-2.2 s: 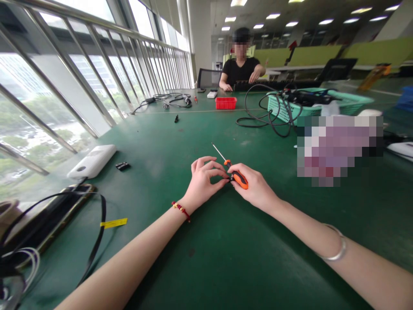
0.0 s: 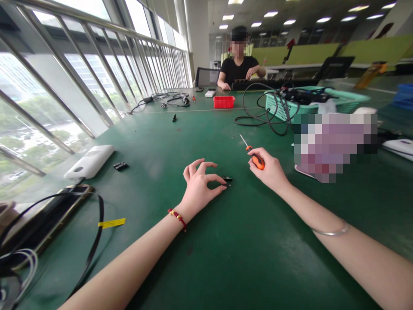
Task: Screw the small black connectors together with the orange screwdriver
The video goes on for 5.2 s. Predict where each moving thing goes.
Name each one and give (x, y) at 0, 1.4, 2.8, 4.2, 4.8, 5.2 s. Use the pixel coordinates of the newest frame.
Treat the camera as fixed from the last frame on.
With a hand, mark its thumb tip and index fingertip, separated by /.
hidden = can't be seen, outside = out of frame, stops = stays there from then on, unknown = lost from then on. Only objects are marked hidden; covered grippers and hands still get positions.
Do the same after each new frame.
orange and black screwdriver: (252, 152) (232, 169) (229, 175) (235, 164) (231, 170) (242, 158)
right hand: (252, 165)/(249, 157) (237, 180)/(233, 180) (234, 184)/(233, 188) (235, 177)/(235, 179) (232, 183)/(230, 181) (242, 168)/(239, 170)

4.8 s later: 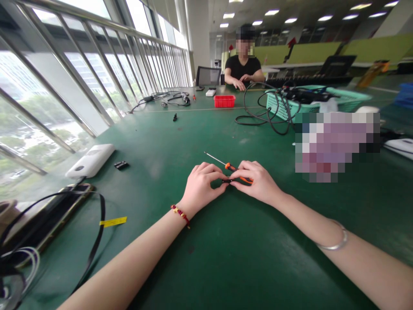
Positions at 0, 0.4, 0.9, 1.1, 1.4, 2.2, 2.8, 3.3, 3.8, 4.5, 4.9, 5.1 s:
orange and black screwdriver: (232, 169) (244, 157) (246, 157) (245, 157) (245, 159) stops
small black connector: (228, 181) (228, 180) (172, 167) (171, 165) (170, 167) (170, 166) (166, 169) (165, 171) (157, 174) (156, 175) (156, 175) (150, 177)
left hand: (227, 183)/(226, 181) (227, 184)/(228, 184) (175, 169)/(173, 170) (170, 165)/(166, 166) (169, 162)/(164, 165) (169, 165)/(166, 168) (167, 169)/(161, 171) (165, 171)/(160, 173) (156, 173)/(150, 175) (156, 173)/(150, 176) (158, 174)/(150, 177) (151, 177)/(144, 179)
right hand: (233, 182)/(231, 180) (243, 167)/(240, 169) (245, 167)/(242, 170) (245, 167)/(242, 170) (246, 168)/(242, 171) stops

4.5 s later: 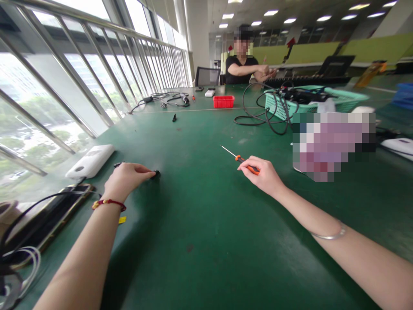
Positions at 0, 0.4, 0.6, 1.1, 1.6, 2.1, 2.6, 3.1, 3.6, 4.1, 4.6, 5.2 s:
orange and black screwdriver: (241, 160) (241, 160) (241, 161) (245, 159) (242, 162) (249, 158) (260, 159) (251, 164) (239, 160) (234, 157) stops
small black connector: (156, 175) (156, 175) (150, 177) (144, 177) (224, 180) stops
left hand: (155, 173)/(149, 176) (157, 174)/(149, 177) (150, 178)/(144, 179) (142, 180)/(138, 179) (221, 182)/(221, 182) (226, 184)/(226, 184) stops
right hand: (243, 169)/(240, 173) (243, 169)/(239, 173) (243, 170)/(239, 173) (242, 171)/(239, 167) (242, 168)/(242, 161) (250, 157)/(251, 156) (263, 150)/(264, 155) (252, 158)/(254, 161) (231, 145)/(241, 156) (222, 151)/(233, 148) (227, 153)/(231, 141) (226, 152)/(232, 141)

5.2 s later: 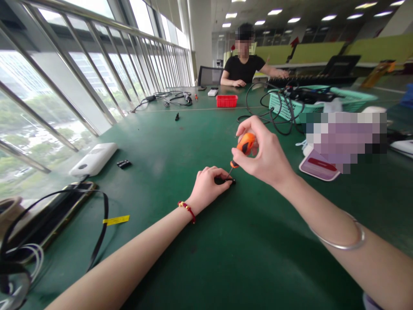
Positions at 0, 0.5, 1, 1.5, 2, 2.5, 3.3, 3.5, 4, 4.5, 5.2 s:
right hand: (232, 151)/(238, 140) (232, 153)/(236, 144) (232, 154)/(235, 146) (230, 151)/(238, 153) (229, 149)/(237, 150) (229, 151)/(235, 152) (223, 155)/(234, 146) (226, 150)/(236, 155) (223, 156)/(234, 155) (227, 150)/(236, 150) (231, 153)/(234, 148)

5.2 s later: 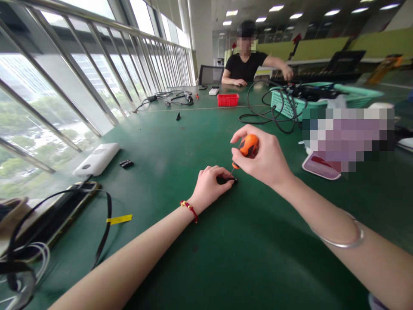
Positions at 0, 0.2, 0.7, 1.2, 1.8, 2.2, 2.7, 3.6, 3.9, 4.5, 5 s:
orange and black screwdriver: (241, 157) (235, 154) (236, 152) (241, 159) (241, 159) (239, 154) (240, 155) (242, 159) (237, 154) (241, 159) (253, 166)
right hand: (232, 152)/(235, 147) (226, 155)/(235, 143) (229, 154)/(234, 138) (230, 154)/(233, 144) (228, 156)/(233, 140) (232, 153)/(233, 141) (232, 151)/(235, 135) (226, 150)/(235, 151) (227, 156)/(232, 141) (226, 152)/(234, 146) (247, 171)/(251, 169)

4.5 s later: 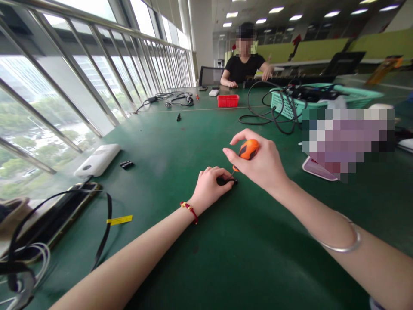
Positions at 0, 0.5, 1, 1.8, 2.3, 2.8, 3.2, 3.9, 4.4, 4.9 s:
orange and black screwdriver: (241, 160) (253, 167) (265, 166) (266, 165) (268, 166) (267, 165) (273, 166) (266, 170) (268, 173) (268, 176)
right hand: (226, 153)/(234, 147) (247, 172)/(251, 170) (259, 167)/(263, 168) (260, 165)/(264, 167) (262, 166)/(266, 169) (259, 160)/(266, 163) (266, 159)/(273, 165) (259, 162)/(269, 170) (257, 163)/(267, 158) (254, 167)/(264, 158)

